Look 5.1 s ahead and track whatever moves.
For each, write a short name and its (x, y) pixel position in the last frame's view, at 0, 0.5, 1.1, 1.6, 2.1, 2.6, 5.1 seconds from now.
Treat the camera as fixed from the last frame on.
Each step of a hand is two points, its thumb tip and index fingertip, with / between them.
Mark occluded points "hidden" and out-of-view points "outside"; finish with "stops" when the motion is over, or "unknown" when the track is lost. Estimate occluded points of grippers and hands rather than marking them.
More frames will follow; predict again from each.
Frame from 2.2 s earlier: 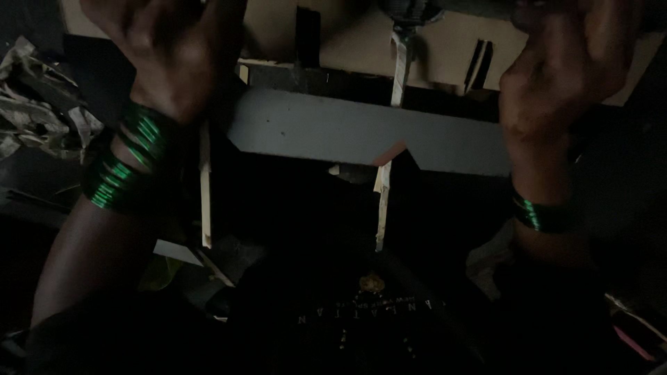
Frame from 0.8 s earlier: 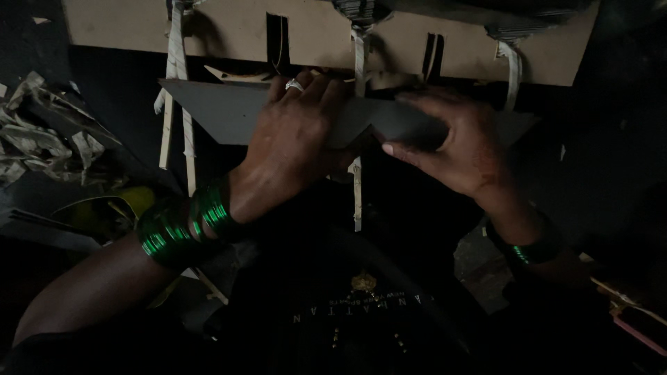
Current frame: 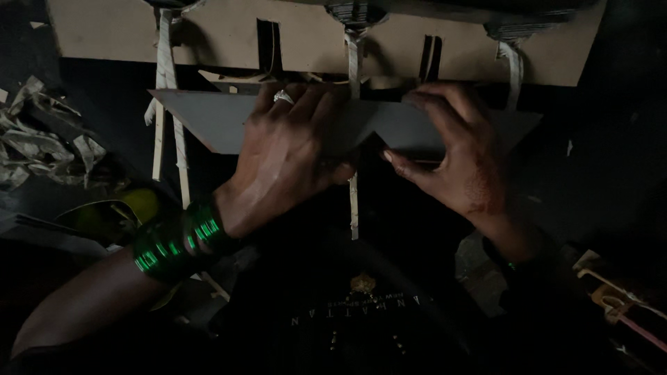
grey notched metal strip: (354, 123) (356, 128) (349, 147) (336, 142) (371, 15) (376, 11) hidden
slim patterned hand tool: hidden hidden outside hidden hidden hidden (563, 34)
left hand: (346, 170)/(337, 96) (344, 175)/(336, 105) (344, 178)/(331, 122) (280, 163)/(308, 144) (303, 46)/outside (320, 22)/outside outside
right hand: (386, 154)/(407, 100) (389, 161)/(410, 105) (385, 180)/(408, 121) (452, 157)/(423, 132) (596, 11)/(588, 7) (618, 45)/(606, 11) (515, 32)/(522, 30)

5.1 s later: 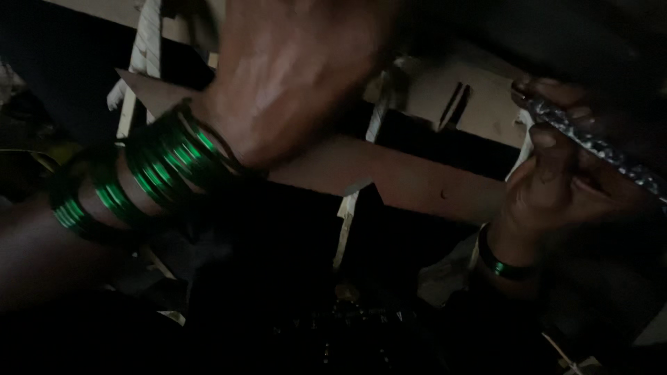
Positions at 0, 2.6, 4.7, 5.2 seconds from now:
rusty notched metal strip: (349, 165) (349, 165) outside outside
left hand: (353, 5)/outside (293, 91)/(340, 11) unknown
right hand: (548, 120)/(558, 124) (449, 143)/(479, 109) (435, 73)/(447, 46) (447, 82)/(458, 48)

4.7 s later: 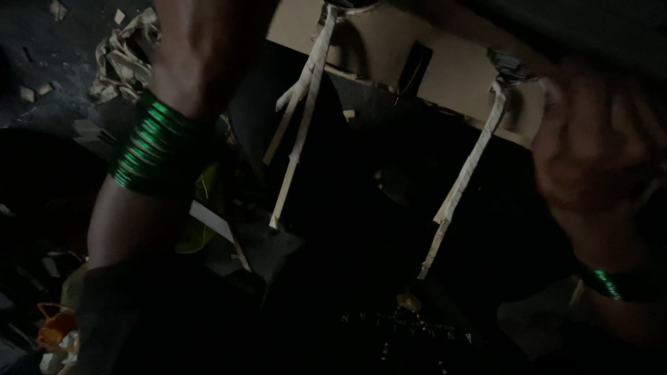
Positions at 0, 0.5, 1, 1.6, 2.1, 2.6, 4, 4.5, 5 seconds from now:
rusty notched metal strip: (490, 36) (498, 37) (519, 50) hidden hidden hidden hidden hidden hidden
right hand: (557, 104)/(573, 80) (570, 114)/(585, 83) (602, 99)/(628, 91) (597, 89)/(621, 87) (609, 104)/(630, 76) outside (629, 169)/(652, 155) outside outside

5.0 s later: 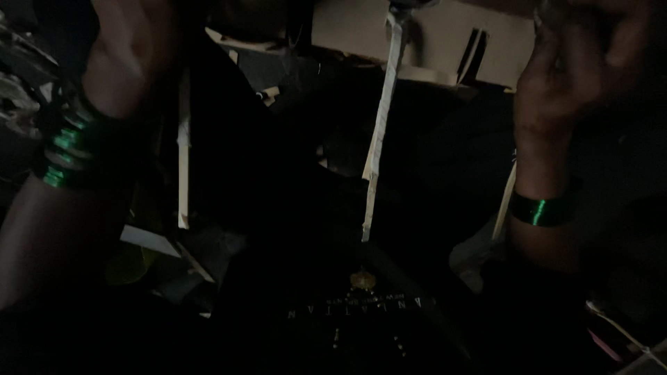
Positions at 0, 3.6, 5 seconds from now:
bunch of grey notched metal strips: hidden outside (381, 115)
left hand: (211, 7)/outside (109, 198)/(37, 227) (365, 147)/(370, 76)

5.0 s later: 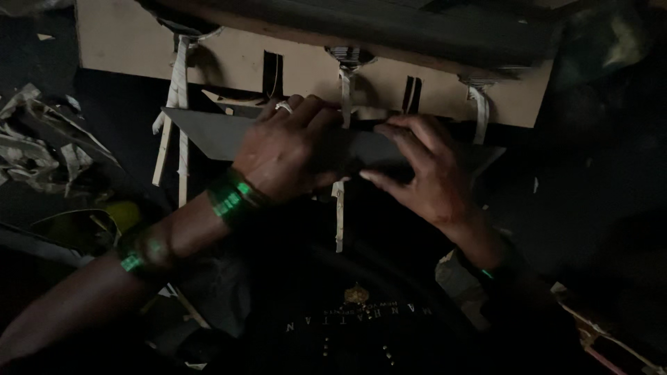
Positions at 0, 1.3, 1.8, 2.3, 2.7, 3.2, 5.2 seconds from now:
left hand: (340, 179)/(335, 116) (273, 156)/(304, 134) (306, 58)/(335, 41) (317, 65)/(343, 44) (332, 71)/(352, 48) (340, 88)/(357, 65) unknown
right hand: (368, 176)/(382, 126) (435, 159)/(421, 133) (544, 79)/(550, 69) (555, 86)/(552, 76) (555, 85)/(543, 84) (562, 85)/(555, 77) (509, 88)/(502, 65)

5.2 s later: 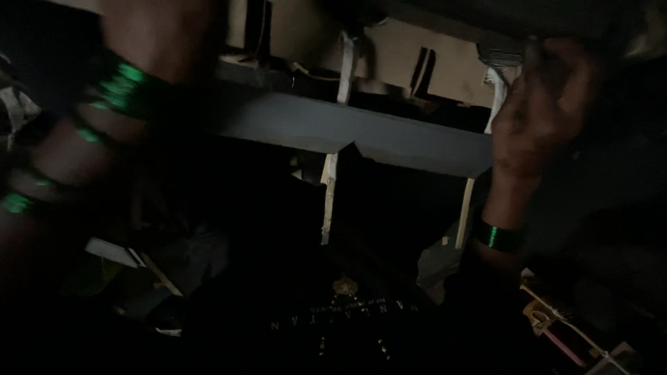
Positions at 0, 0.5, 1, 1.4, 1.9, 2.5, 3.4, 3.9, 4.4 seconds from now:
bunch of grey notched metal strips: (339, 127) (339, 127) (339, 127) (356, 119) (356, 113) (359, 115) (335, 124) stops
right hand: (531, 73)/(529, 44) (515, 58)/(506, 49) (441, 103)/(456, 82) (372, 148)/(393, 102) (373, 145)/(398, 98) (378, 140)/(401, 96) (402, 117)/(404, 99) (379, 26)/(380, 3) (419, 62)/(423, 37)

